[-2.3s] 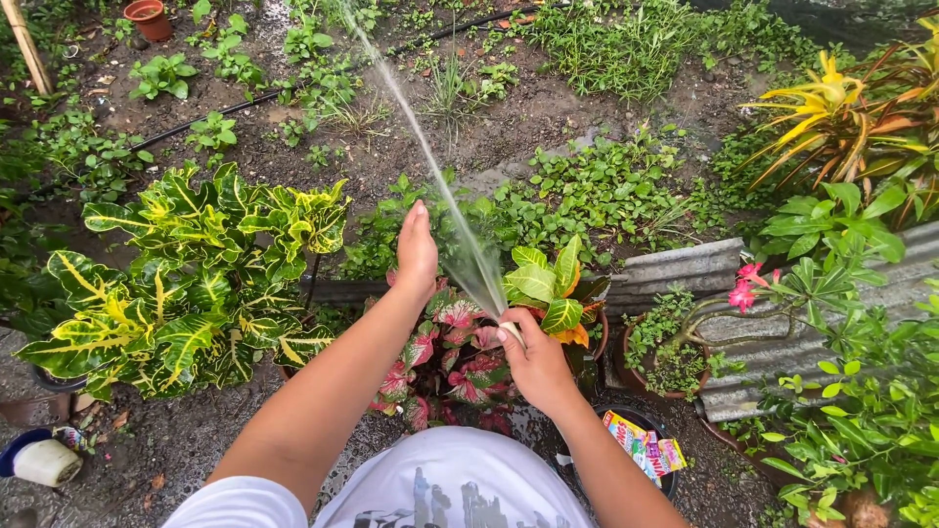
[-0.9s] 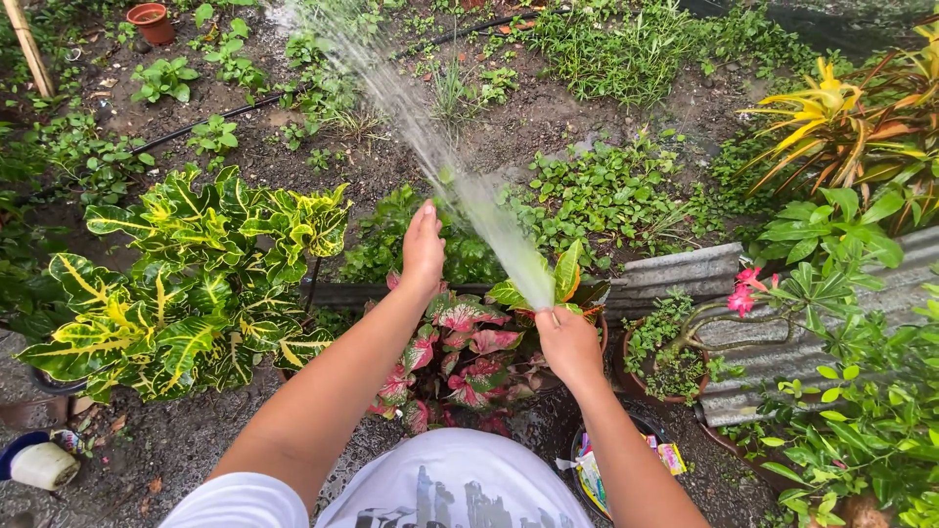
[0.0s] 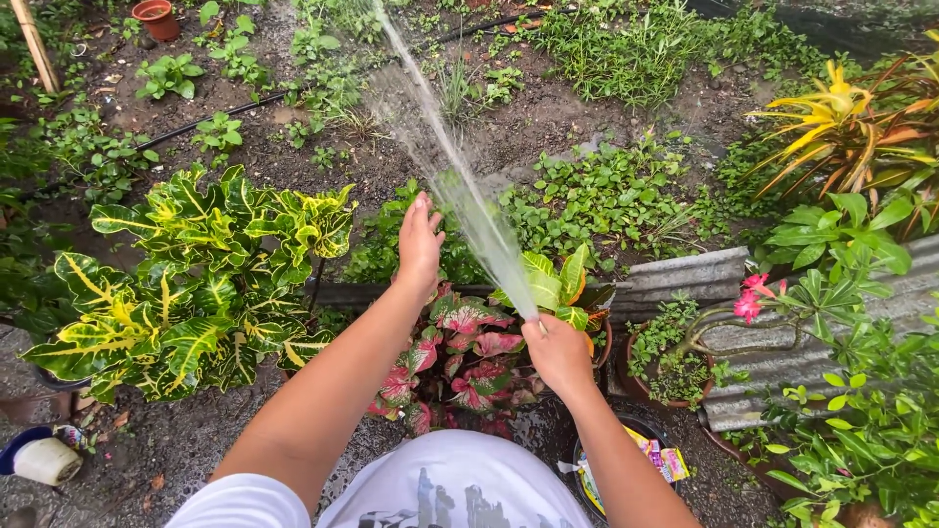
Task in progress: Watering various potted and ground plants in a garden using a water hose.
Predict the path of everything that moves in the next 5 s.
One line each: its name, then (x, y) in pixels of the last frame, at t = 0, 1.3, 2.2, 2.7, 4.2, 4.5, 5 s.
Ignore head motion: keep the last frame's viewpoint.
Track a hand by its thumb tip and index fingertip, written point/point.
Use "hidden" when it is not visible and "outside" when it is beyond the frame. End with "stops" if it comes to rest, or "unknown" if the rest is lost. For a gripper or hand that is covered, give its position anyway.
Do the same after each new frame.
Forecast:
pale garden hose: (540, 326) (589, 334) (576, 338) (572, 335) (547, 333) (599, 450) (625, 461)
left hand: (420, 202)/(422, 194) (448, 205)/(448, 192) (447, 220)/(448, 209) (443, 222)/(445, 212) (480, 234)/(479, 224) (530, 248)/(532, 236) (554, 269)/(556, 256)
right hand: (530, 321)/(529, 326) (582, 325)/(578, 330) (568, 332)/(568, 339) (563, 330)/(563, 339) (539, 327)/(538, 335) (597, 327)/(589, 334) (645, 347)/(632, 353)

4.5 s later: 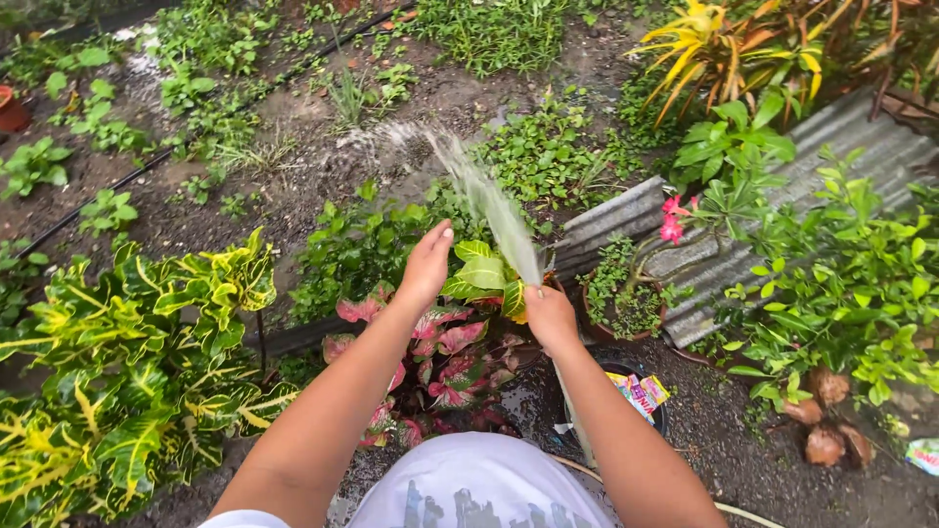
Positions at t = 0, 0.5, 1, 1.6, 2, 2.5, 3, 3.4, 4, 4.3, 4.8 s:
pale garden hose: (565, 396) (591, 398) (584, 397) (581, 398) (580, 397) (577, 396) (575, 391) (575, 392) (583, 387) stops
left hand: (447, 231)/(448, 219) (475, 244)/(475, 232) (464, 249)/(465, 237) (460, 251)/(461, 241) (459, 250)/(461, 239) (459, 253)/(461, 241) (452, 252)/(453, 241) stops
right hand: (531, 285)/(528, 294) (578, 290)/(570, 299) (563, 294)/(556, 301) (554, 297)/(551, 303) (552, 293)/(549, 300) (547, 287)/(546, 297) (545, 285)/(539, 297) (551, 286)/(544, 304) (568, 284)/(563, 303) (574, 283)/(571, 304) (583, 281)/(573, 295)

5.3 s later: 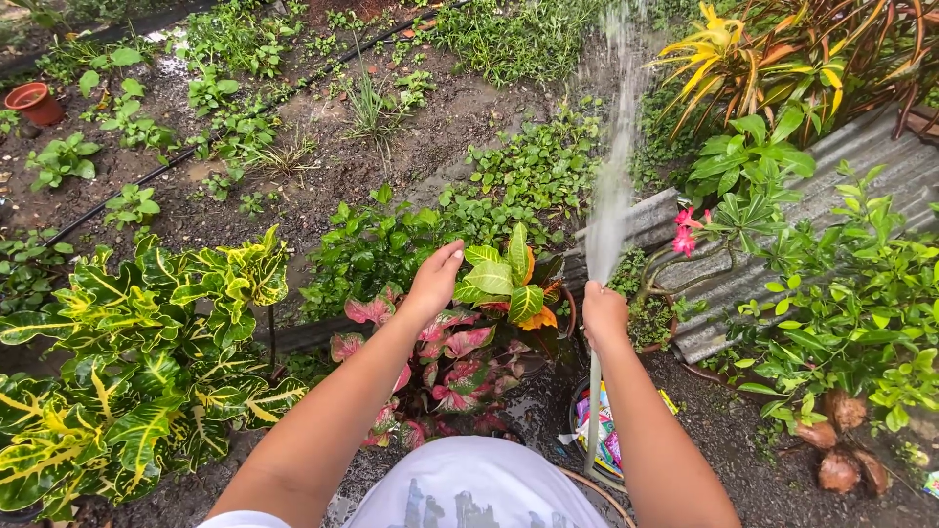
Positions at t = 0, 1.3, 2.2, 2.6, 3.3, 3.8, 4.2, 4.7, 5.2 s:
pale garden hose: (594, 387) (597, 381) (599, 378) (600, 379) (604, 385) (605, 385) (597, 383) (585, 371) (581, 336)
left hand: (461, 253)/(462, 241) (458, 255)/(460, 243) (458, 256)/(460, 245) (456, 255)/(458, 244) (457, 255)/(459, 243) (458, 253)/(460, 242) (461, 253)/(464, 242) (533, 263)/(535, 251) (580, 231)/(592, 264)
right hand: (593, 282)/(582, 297) (609, 275)/(595, 294) (628, 280)/(609, 295) (643, 287)/(624, 300) (660, 301)/(640, 311) (662, 303)/(644, 311) (660, 300)/(640, 309) (628, 272)/(610, 288) (586, 201)/(580, 206)

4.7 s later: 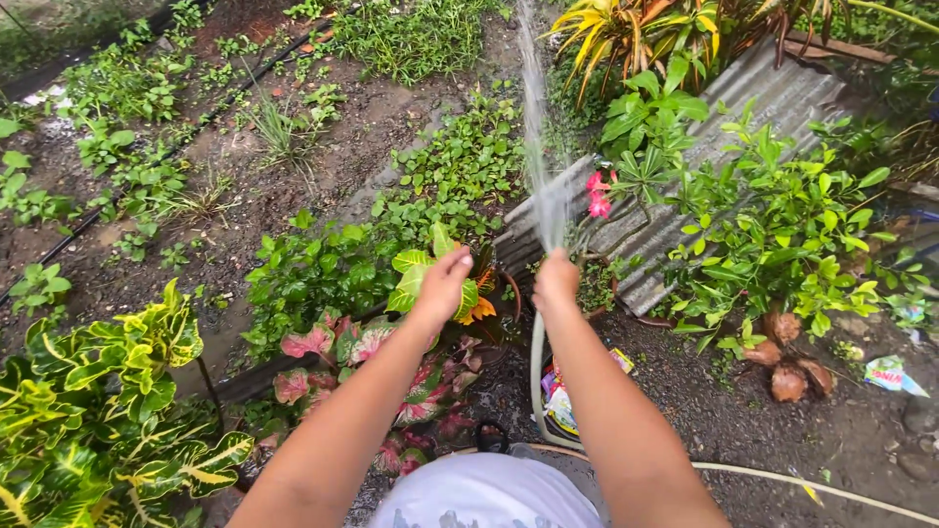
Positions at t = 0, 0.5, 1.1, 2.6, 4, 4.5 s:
pale garden hose: (537, 352) (524, 320) (538, 295) (531, 316) outside outside
left hand: (465, 257)/(466, 245) (504, 217)/(522, 247) (532, 196)/(555, 219) (416, 253)/(414, 243) outside outside
right hand: (559, 247)/(546, 266) (504, 187)/(500, 192) (517, 138)/(506, 136) (507, 242)/(506, 225) outside/(324, 526) outside

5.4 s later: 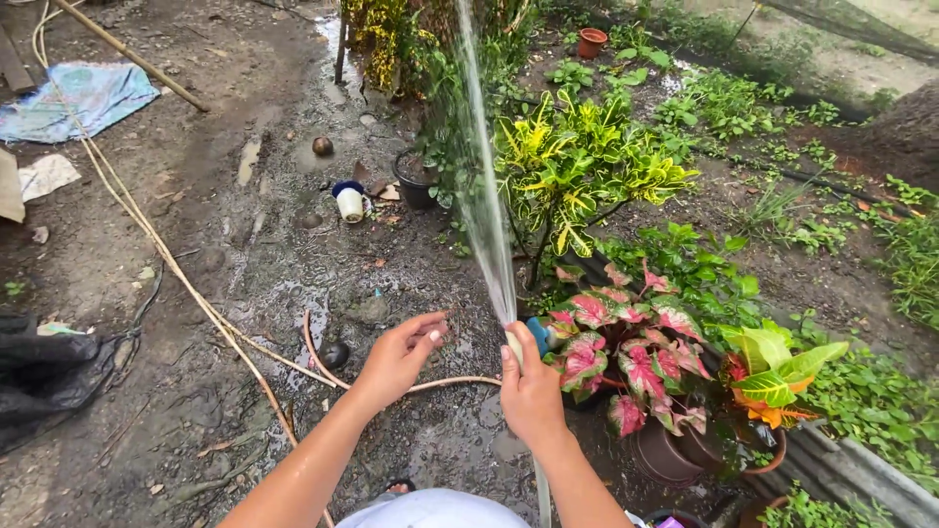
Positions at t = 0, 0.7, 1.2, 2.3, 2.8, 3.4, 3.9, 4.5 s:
pale garden hose: (515, 346) (483, 345) (495, 360) (525, 359) (531, 365) (503, 359) (501, 319) (518, 311)
left hand: (435, 336)/(441, 317) (406, 330)/(415, 315) (413, 343)/(422, 326) (408, 353)/(415, 337) (410, 354)/(419, 337) (397, 323)/(403, 303) (404, 281)/(405, 253) (421, 271)/(419, 237)
right hand: (506, 350)/(510, 324) (473, 349)/(480, 324) (486, 364)/(493, 339) (514, 359)/(525, 335) (519, 364)/(533, 340) (493, 360)/(504, 336) (492, 321)/(504, 296) (510, 313)/(518, 287)

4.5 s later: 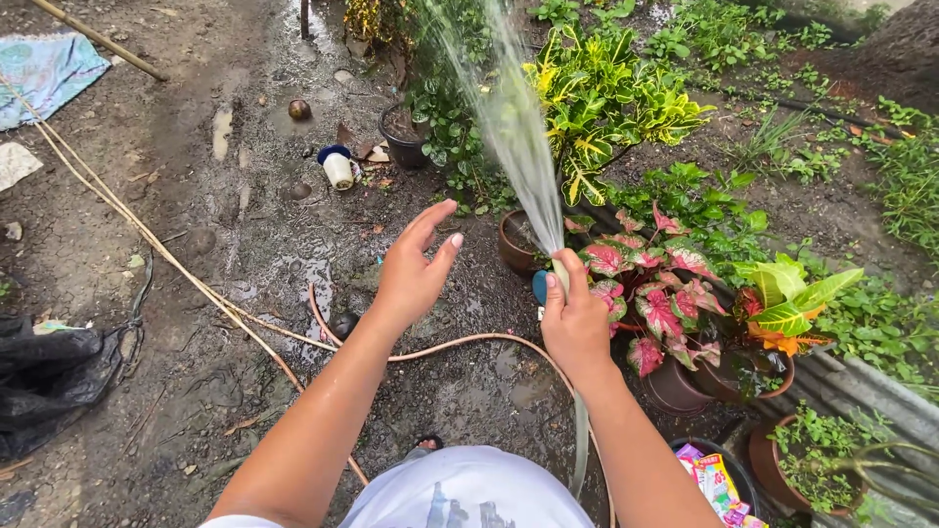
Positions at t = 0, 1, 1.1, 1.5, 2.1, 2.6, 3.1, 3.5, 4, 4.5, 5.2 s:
pale garden hose: (560, 276) (515, 300) (511, 305) (498, 332) (482, 332) (475, 336) (479, 337) (481, 335) (483, 337) (496, 336) (511, 337)
left hand: (458, 239)/(453, 201) (474, 275)/(471, 245) (473, 282)/(470, 254) (459, 296)/(456, 273) (443, 299)/(440, 275) stops
right hand: (552, 278)/(560, 250) (509, 305)/(514, 281) (505, 310)/(510, 289) (493, 336)/(495, 317) (477, 336)/(478, 317) (470, 342)/(470, 326) (473, 341)/(473, 325) (474, 341)/(473, 325) (477, 341)/(477, 323) (490, 340)/(495, 320) (504, 340)/(508, 324)

